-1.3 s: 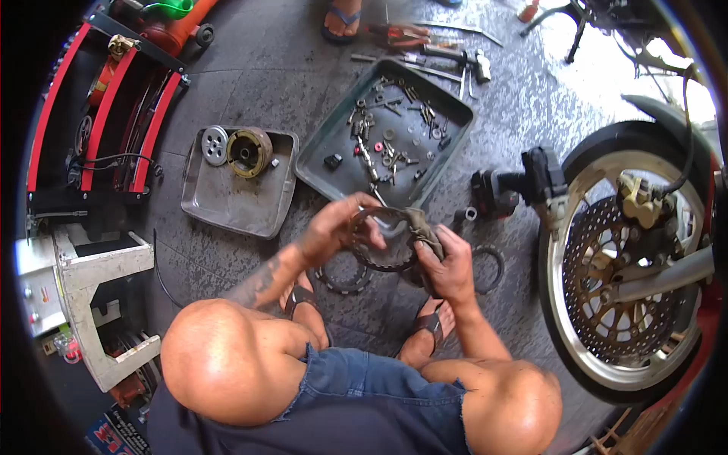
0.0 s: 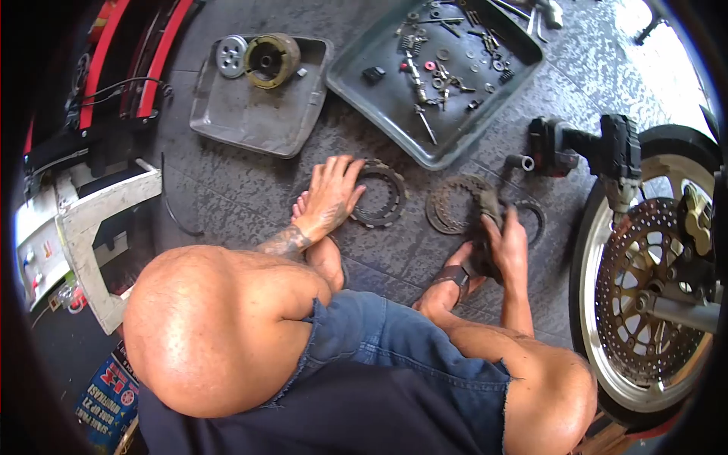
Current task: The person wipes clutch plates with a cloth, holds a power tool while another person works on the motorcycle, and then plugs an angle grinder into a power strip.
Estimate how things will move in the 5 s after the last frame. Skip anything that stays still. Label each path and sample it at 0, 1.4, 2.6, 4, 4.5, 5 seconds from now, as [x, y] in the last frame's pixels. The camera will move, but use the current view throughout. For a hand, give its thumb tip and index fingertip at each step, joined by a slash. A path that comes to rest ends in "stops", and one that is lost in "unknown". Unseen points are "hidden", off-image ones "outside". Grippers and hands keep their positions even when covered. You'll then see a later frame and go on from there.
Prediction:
dirty grey-brown cloth: [486, 237] [455, 264] [461, 265] [517, 298] [498, 290] [419, 210]
dark tabbed clutch friction plate: [375, 195] [419, 228] [417, 250] [519, 223] stops
dark tabbed clutch friction plate: hidden [368, 190] [368, 190] [368, 190] [369, 194] [386, 209]
left hand: [363, 189]/[363, 160] [419, 196]/[422, 203] [413, 226]/[413, 218] [347, 187]/[340, 176] [347, 187]/[342, 175] [374, 207]/[372, 192]
right hand: [488, 216]/[501, 208] [453, 249]/[456, 233] [452, 252]/[453, 239] [529, 275]/[527, 275] [505, 273]/[507, 265] [411, 217]/[419, 196]

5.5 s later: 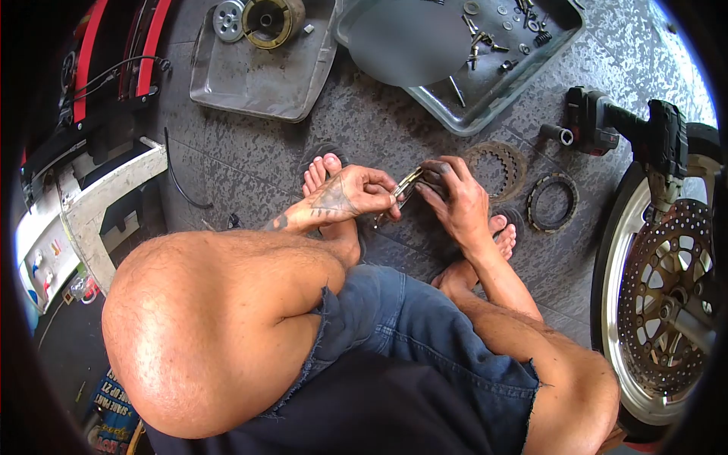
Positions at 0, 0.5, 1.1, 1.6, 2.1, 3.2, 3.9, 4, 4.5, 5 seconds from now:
dirty grey-brown cloth: [435, 184] [443, 201] [495, 234] [501, 224] [499, 215] [507, 224] [498, 236] [498, 237] [539, 252] [546, 257]
dark tabbed clutch friction plate: [404, 189] [402, 186] [479, 182] [477, 176] [477, 180] [483, 192] [480, 204] [481, 205] [548, 215] [571, 217]
steel clutch plate with inner teeth: hidden [377, 156] [379, 150] [379, 154] [377, 137] [414, 177] [486, 189] [487, 185] [437, 183] [425, 181]
left hand: [391, 202]/[399, 201] [366, 137]/[368, 139] [370, 131]/[371, 118] [371, 131]/[372, 118] [364, 122]/[364, 108] [421, 166]/[424, 169] [459, 196]/[459, 198] [457, 188]/[455, 185] [475, 168]/[469, 157] [451, 162]/[440, 160]
right hand: [425, 186]/[431, 168] [434, 195]/[445, 188] [508, 200]/[512, 200] [507, 182]/[522, 174] [501, 170]/[515, 166] [514, 190]/[526, 184] [506, 199]/[520, 190] [506, 199]/[520, 194] [564, 220]/[568, 220] [578, 230]/[583, 226]

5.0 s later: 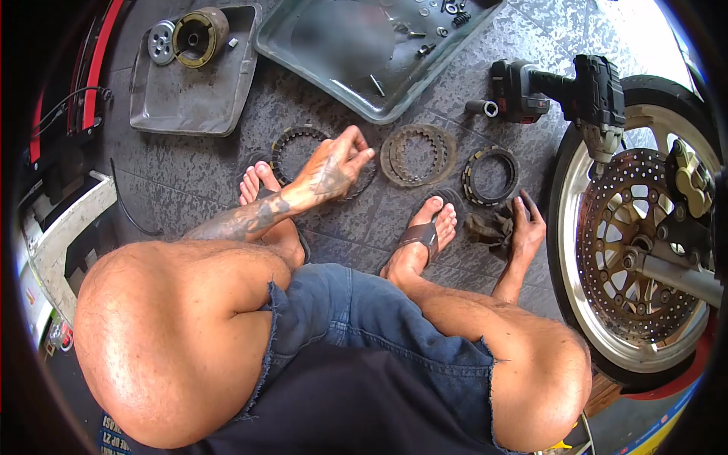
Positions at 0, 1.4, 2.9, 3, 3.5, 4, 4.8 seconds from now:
dirty grey-brown cloth: [491, 230] [451, 123] [365, 134] [358, 136] [363, 136] [355, 123] [371, 138]
steel clutch plate with inner teeth: [350, 173] [365, 122] [414, 133] [405, 142] [404, 132] [402, 144] [418, 127]
left hand: [372, 151]/[363, 150] [329, 71]/[340, 102] [336, 111]/[344, 82] [340, 119]/[346, 100] [345, 110]/[354, 86] [351, 97]/[357, 80] [363, 105]/[375, 92]
right hand: [520, 199]/[525, 194] [469, 103]/[467, 91] [445, 105]/[418, 78] [419, 116]/[396, 101] [439, 120]/[417, 107] [411, 130]/[402, 116] [464, 110]/[445, 73]

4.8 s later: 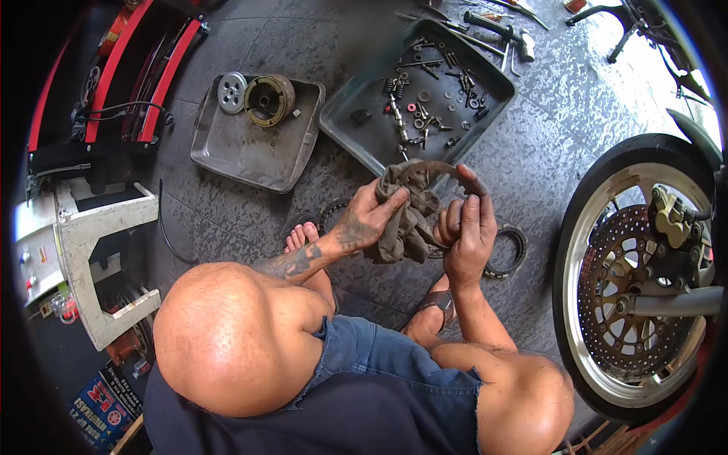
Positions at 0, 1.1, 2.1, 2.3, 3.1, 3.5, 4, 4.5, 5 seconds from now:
dirty grey-brown cloth: [406, 214] [420, 193] [375, 287] [388, 285] [393, 253] [393, 253] [393, 253] [393, 253] hidden
steel clutch plate with inner teeth: [444, 207] [462, 203] [434, 234] [439, 231] [439, 231] [439, 231] [439, 231] hidden hidden
left hand: [406, 188]/[414, 178] [438, 181]/[447, 164] [404, 277]/[407, 260] [400, 290]/[421, 269] unknown
right hand: [476, 195]/[464, 167] [484, 185]/[469, 195] [447, 227]/[451, 221] [517, 203]/[513, 215] unknown

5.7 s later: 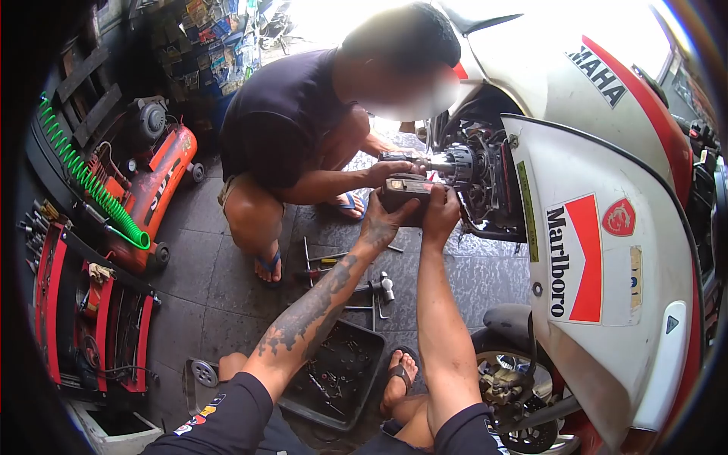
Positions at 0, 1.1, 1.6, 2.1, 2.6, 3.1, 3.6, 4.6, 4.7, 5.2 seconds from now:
right hand: [439, 183]/[436, 186] [447, 179]/[444, 185] [447, 181]/[441, 183] [446, 178]/[441, 182] [453, 179]/[449, 186] [451, 176]/[443, 179] stops

